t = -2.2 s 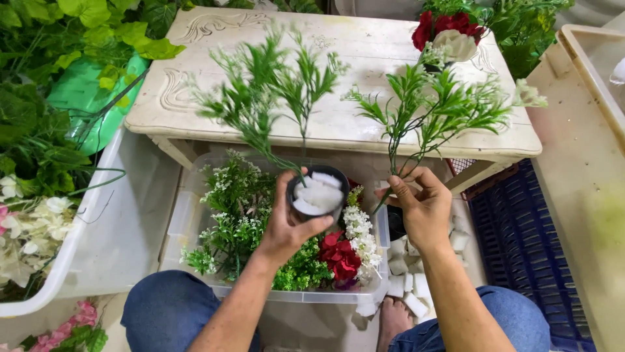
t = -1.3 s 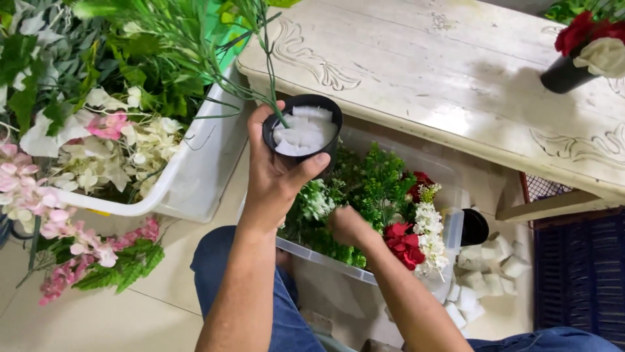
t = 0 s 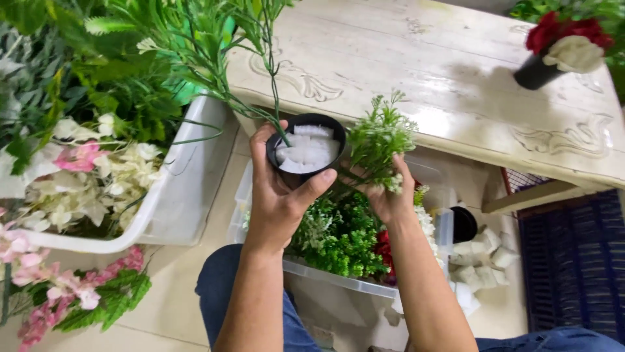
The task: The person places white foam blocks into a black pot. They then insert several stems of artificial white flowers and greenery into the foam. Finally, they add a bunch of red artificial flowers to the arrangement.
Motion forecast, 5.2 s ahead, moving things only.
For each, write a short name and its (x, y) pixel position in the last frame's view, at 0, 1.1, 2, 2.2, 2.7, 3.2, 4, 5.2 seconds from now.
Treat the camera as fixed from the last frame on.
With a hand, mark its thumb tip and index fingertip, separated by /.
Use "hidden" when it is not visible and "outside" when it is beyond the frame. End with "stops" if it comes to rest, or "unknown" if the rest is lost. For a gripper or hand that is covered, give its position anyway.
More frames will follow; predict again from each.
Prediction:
black pot with foam and greenery: (306, 148) (414, 222) (402, 221) (406, 227) (413, 231) (432, 253) (443, 271) (439, 261)
green stem with small white flowers: (379, 142) (436, 173) (524, 126) (529, 136) (564, 131) (550, 129) (539, 130) (520, 122)
left hand: (342, 171)/(289, 122) (417, 258)/(406, 190) (424, 254)/(413, 221) (437, 264)/(397, 205) (442, 263)/(401, 198) (462, 290)/(414, 221) (464, 311)/(445, 250) (458, 298)/(442, 240)
right hand: (397, 151)/(378, 140) (436, 236)/(426, 213) (485, 209)/(491, 184) (488, 205)/(492, 193) (504, 192)/(509, 186) (498, 203)/(520, 188) (461, 200)/(464, 183) (456, 200)/(458, 185)

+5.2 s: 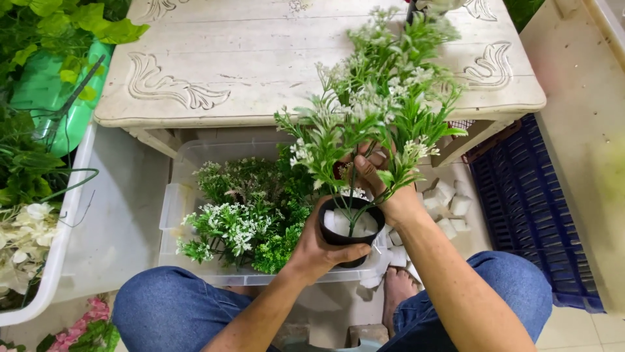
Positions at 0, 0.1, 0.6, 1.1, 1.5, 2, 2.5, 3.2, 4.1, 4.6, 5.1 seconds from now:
black pot with foam and greenery: (351, 223) (350, 221) (348, 222) (347, 216) (349, 219) (344, 214) (339, 213) (344, 218) (352, 220) stops
green stem with small white flowers: (395, 68) (390, 69) (384, 73) (389, 80) (380, 83) (369, 85) (367, 82) (390, 88) (454, 70) (446, 58) (440, 56)
left hand: (370, 253)/(352, 202) (371, 252)/(352, 201) (367, 251)/(348, 201) (361, 241)/(350, 192) (363, 244)/(352, 190) (360, 242)/(351, 189) (352, 241)/(342, 188) (355, 246)/(340, 191) (371, 253)/(344, 189) (373, 253)/(350, 196) (371, 250)/(347, 198)
right hand: (359, 160)/(365, 144) (356, 158)/(359, 151) (354, 164)/(357, 163) (353, 171)/(354, 166) (352, 170)/(353, 162) (347, 181)/(348, 173) (351, 174)/(343, 158) (331, 175)/(339, 171) (377, 154)/(386, 126) (377, 147)/(372, 138) (373, 152)/(374, 135)

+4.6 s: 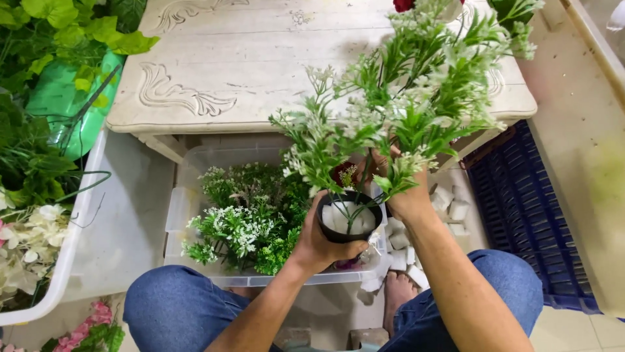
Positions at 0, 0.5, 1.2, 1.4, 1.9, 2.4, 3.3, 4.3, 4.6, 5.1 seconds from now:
black pot with foam and greenery: (349, 218) (350, 218) (348, 218) (347, 221) (347, 224) (349, 220) (345, 220) (346, 221) (326, 201) (300, 152)
green stem with small white flowers: (439, 64) (434, 62) (405, 66) (392, 71) (384, 75) (378, 73) (370, 95) (368, 95) (318, 69) (294, 1)
white blossom spike: (371, 258) (371, 258) (371, 258) (371, 258) (371, 258) (371, 258) (371, 258) (371, 258) (371, 258) (350, 199)
left hand: (372, 252)/(350, 198) (371, 249)/(347, 200) (366, 248)/(346, 198) (367, 253)/(344, 200) (366, 249)/(347, 200) (367, 249)/(347, 195) (364, 247)/(347, 194) (358, 250)/(345, 206) (337, 232)/(326, 179) (327, 181)/(302, 130)
right hand: (375, 150)/(371, 141) (371, 154)/(372, 138) (347, 150)/(369, 134) (351, 155)/(353, 155) (344, 153)/(350, 179) (345, 154)/(346, 174) (340, 177)/(341, 177) (342, 181)/(338, 174) (357, 169)/(343, 156) (346, 206)/(352, 191)

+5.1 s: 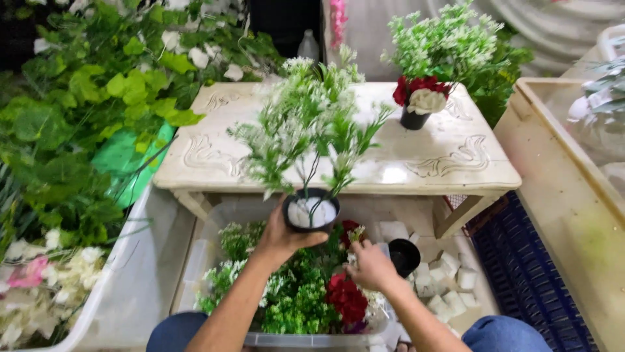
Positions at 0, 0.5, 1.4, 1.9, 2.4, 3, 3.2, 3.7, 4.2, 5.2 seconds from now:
black pot with foam and greenery: (311, 212) (297, 215) (283, 212) stops
green stem with small white flowers: (314, 103) (305, 107) (277, 114) (277, 117) (272, 110) (271, 124) (267, 127) stops
white blossom spike: (353, 256) (344, 252) (330, 221) (283, 262) (283, 262) (283, 262) (284, 272) (287, 269) (308, 263) (305, 269)
white blossom spike: (337, 248) (337, 248) (337, 248) (337, 248) (337, 248) (337, 248) (337, 248) (337, 248) (337, 248) (329, 262)
left hand: (334, 238)/(313, 194) (317, 240)/(294, 203) (309, 235)/(284, 199) (307, 235)/(280, 199) (307, 235)/(281, 197) (305, 234)/(279, 195) (305, 232)/(279, 196) (305, 229)/(279, 191) (307, 234)/(282, 193) (310, 236)/(284, 197)
right hand: (348, 267)/(354, 253) (355, 281)/(346, 254) (353, 253)/(342, 225) (333, 279)/(336, 271) (310, 272)/(324, 258) (282, 303)/(295, 255) (317, 316)/(304, 275) (297, 313)/(279, 280) (307, 252)/(313, 233) (350, 305)/(345, 281)

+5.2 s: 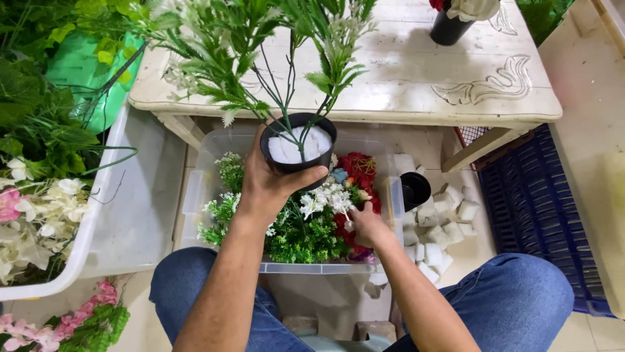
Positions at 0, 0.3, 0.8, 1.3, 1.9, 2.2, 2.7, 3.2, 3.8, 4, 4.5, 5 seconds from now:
black pot with foam and greenery: (299, 144) (302, 148) (309, 150) (318, 157) (335, 165) (350, 165) (357, 168) (336, 166) (332, 158) (336, 159) (338, 163) (344, 172)
green stem with small white flowers: (278, 24) (280, 26) (294, 13) (302, 1) outside outside outside outside outside outside (332, 4) outside
red artificial flower bunch: (352, 227) (364, 221) (411, 167) (419, 163) hidden hidden hidden hidden hidden hidden (516, 78) hidden
white blossom spike: (345, 200) (353, 215) stops
left hand: (332, 175)/(298, 126) (333, 175)/(301, 125) (335, 177)/(308, 125) (354, 184)/(320, 125) (356, 203)/(322, 125) (345, 205)/(337, 119) (351, 215)/(378, 121) (343, 198)/(336, 118) (364, 189)/(333, 130) (365, 194)/(329, 129) (364, 198)/(330, 122) (352, 203)/(332, 150)
right hand: (359, 239)/(354, 215) (371, 215)/(359, 197) (384, 183)/(379, 173) (394, 177)/(386, 158) (428, 190)/(421, 149) (452, 179)/(447, 132) (415, 193)/(472, 125) (387, 192)/(438, 120) (402, 152)/(424, 133) (401, 147)/(420, 139) (402, 143)/(429, 123) (403, 149)/(424, 131)

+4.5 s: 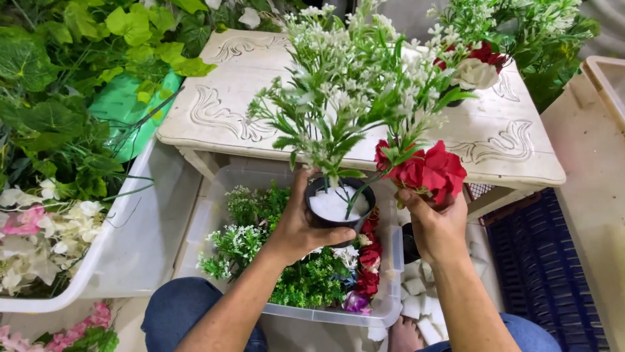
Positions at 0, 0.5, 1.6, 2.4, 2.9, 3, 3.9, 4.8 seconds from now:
black pot with foam and greenery: (339, 204) (344, 213) (334, 196) (334, 195) (340, 195) (339, 195) (334, 192) (323, 181)
green stem with small white flowers: (342, 73) (343, 66) (362, 67) (379, 83) (405, 102) (403, 103) (390, 99) (383, 81)
red artificial flower bunch: (425, 171) (436, 172) (433, 165) (424, 169) (434, 175) (433, 172) (431, 176) (370, 204)
left hand: (360, 240)/(334, 167) (349, 243)/(334, 192) (363, 228)/(342, 166) (363, 219)/(325, 173) (371, 222)/(328, 178) (372, 222)/(331, 173) (369, 215)/(330, 165) (353, 205)/(319, 158)
right hand: (399, 191)/(425, 175) (400, 197)/(419, 182) (399, 184)/(414, 176) (395, 191)/(409, 182) (394, 190)/(408, 183) (394, 192)/(408, 182) (397, 192)/(418, 176) (385, 228)/(389, 207)

